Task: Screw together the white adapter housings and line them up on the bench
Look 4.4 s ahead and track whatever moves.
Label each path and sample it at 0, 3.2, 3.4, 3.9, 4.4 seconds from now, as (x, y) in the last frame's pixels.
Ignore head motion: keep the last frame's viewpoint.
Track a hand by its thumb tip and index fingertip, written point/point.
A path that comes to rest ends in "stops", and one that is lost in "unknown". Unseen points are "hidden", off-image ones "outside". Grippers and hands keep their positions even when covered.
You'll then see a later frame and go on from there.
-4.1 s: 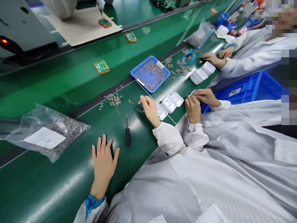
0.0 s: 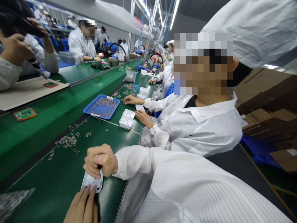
black-handled screwdriver: (99, 168) (126, 150) (124, 151) (119, 156) hidden
white adapter housing: (126, 122) (126, 122) (126, 122) (126, 122) (120, 130)
left hand: (94, 202)/(98, 189) (139, 104)/(138, 110) (137, 102)/(136, 106) unknown
right hand: (91, 158)/(98, 164) (121, 146)/(120, 146) (118, 151)/(118, 151) (115, 154)/(115, 154) (125, 137)/(119, 133)

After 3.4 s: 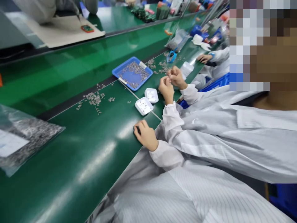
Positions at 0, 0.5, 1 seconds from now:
black-handled screwdriver: (139, 130) (133, 132) hidden
right hand: (134, 128)/(134, 127) (130, 130)/(130, 129) (145, 117)/(140, 110)

